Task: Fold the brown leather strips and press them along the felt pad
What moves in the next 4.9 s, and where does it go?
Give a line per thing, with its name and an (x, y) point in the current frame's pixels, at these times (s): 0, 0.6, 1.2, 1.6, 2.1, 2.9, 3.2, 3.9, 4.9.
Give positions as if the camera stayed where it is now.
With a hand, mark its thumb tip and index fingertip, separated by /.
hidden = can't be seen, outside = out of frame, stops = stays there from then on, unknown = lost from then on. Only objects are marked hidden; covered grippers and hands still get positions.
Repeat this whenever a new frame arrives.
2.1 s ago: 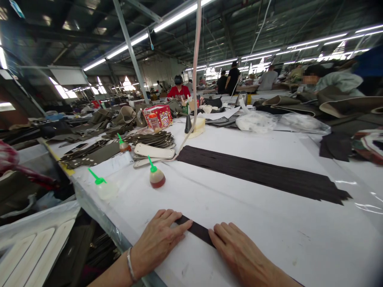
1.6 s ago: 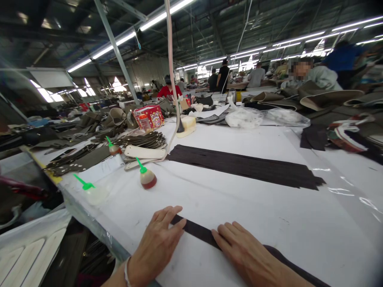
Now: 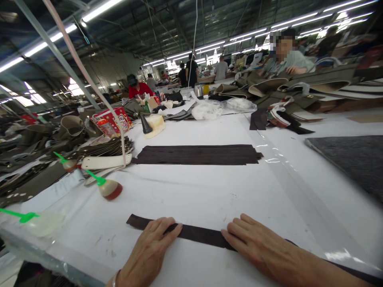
brown leather strip: (218, 238) (237, 245) (244, 245) (240, 244) (239, 244) (218, 235) (218, 235) (221, 236) (230, 240)
left hand: (160, 237)/(182, 226) (221, 249)/(236, 236) (222, 249)/(245, 236) (221, 248)/(252, 238) (236, 256)/(252, 240) (238, 258)/(261, 245) (242, 254)/(267, 246) (253, 257)/(275, 249) (282, 266)/(307, 260)
right hand: (238, 239)/(229, 244) (249, 245)/(240, 243) (282, 255)/(277, 257) (313, 265)/(298, 262) (337, 270)/(315, 265) (289, 259)/(285, 262) (316, 268)/(305, 267) (359, 283)/(335, 276) outside/(328, 258)

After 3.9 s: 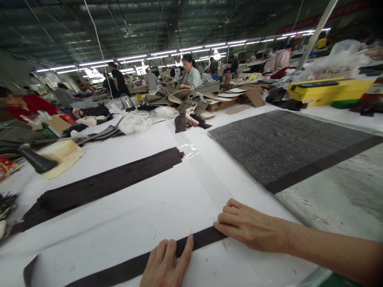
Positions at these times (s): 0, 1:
left hand: (178, 257)/(190, 236) (195, 248)/(207, 230)
right hand: (225, 228)/(219, 231) (234, 227)/(212, 222)

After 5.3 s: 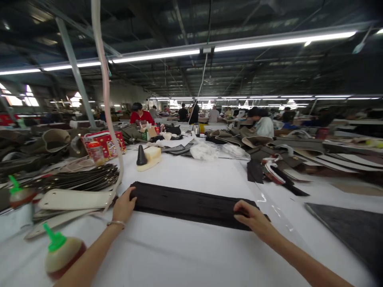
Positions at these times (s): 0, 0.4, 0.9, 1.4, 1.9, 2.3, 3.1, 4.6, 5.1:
left hand: (136, 195)/(135, 188) (159, 204)/(162, 191) unknown
right hand: (237, 214)/(237, 214) (234, 215)/(229, 214) (295, 269)/(282, 257) unknown

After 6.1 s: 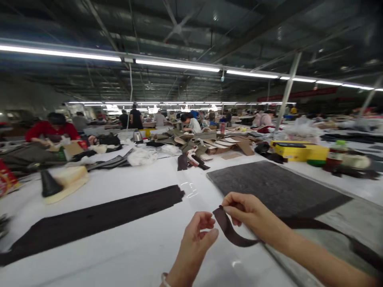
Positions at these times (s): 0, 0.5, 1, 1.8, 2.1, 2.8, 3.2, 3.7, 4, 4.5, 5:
brown leather strip: (296, 223) outside outside outside outside outside outside outside outside outside outside
left hand: (218, 230)/(215, 219) (114, 286)/(110, 286) outside unknown
right hand: (223, 207)/(225, 212) (118, 264)/(118, 249) outside (222, 267)/(219, 261) (189, 251)/(185, 245) outside outside outside outside outside outside

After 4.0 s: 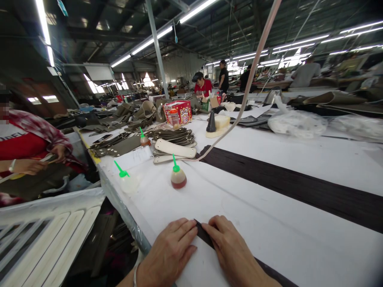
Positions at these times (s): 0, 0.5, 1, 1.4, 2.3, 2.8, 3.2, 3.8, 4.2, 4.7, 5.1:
brown leather strip: (207, 238) (204, 237) (201, 235) (206, 235) (219, 244) (233, 255) (237, 258) (271, 285) (242, 265) (257, 279) outside
left hand: (192, 246)/(201, 230) (188, 242)/(199, 230) (187, 242)/(198, 228) (188, 239)/(199, 233) (198, 242)/(213, 233) (203, 241)/(216, 232) (214, 254)/(224, 241) (216, 256)/(229, 244) (202, 233)/(212, 222) (225, 266)/(246, 252) (225, 269)/(252, 259)
right hand: (212, 233)/(200, 231) (211, 241)/(199, 228) (214, 242)/(195, 221) (219, 236)/(203, 224) (235, 251)/(224, 250) (250, 262)/(239, 261) (251, 263)/(241, 262) outside (264, 278)/(258, 281) outside outside

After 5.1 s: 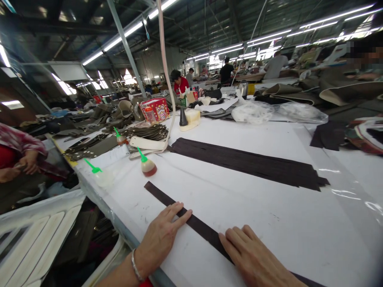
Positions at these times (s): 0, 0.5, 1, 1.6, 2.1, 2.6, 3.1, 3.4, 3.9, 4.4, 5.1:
brown leather strip: (214, 238) (232, 254) (254, 270) (251, 265) (237, 256) (236, 253) (242, 260) (248, 262) (249, 262) (243, 257) (244, 258)
left hand: (174, 222)/(191, 211) (221, 251)/(234, 237) (218, 259)/(242, 250) outside/(268, 282) (249, 286)/(262, 280) (240, 278)/(253, 272) (233, 253)/(247, 252) (230, 256)/(251, 252) (226, 256)/(250, 252) (226, 259)/(257, 258) (244, 265)/(264, 264)
right hand: (237, 250)/(223, 246) (248, 260)/(232, 252) outside/(269, 279) (280, 284)/(273, 277) (269, 263)/(267, 270) (253, 251)/(250, 259) (258, 265)/(245, 261) (270, 276)/(257, 272) (278, 282)/(266, 278) outside outside

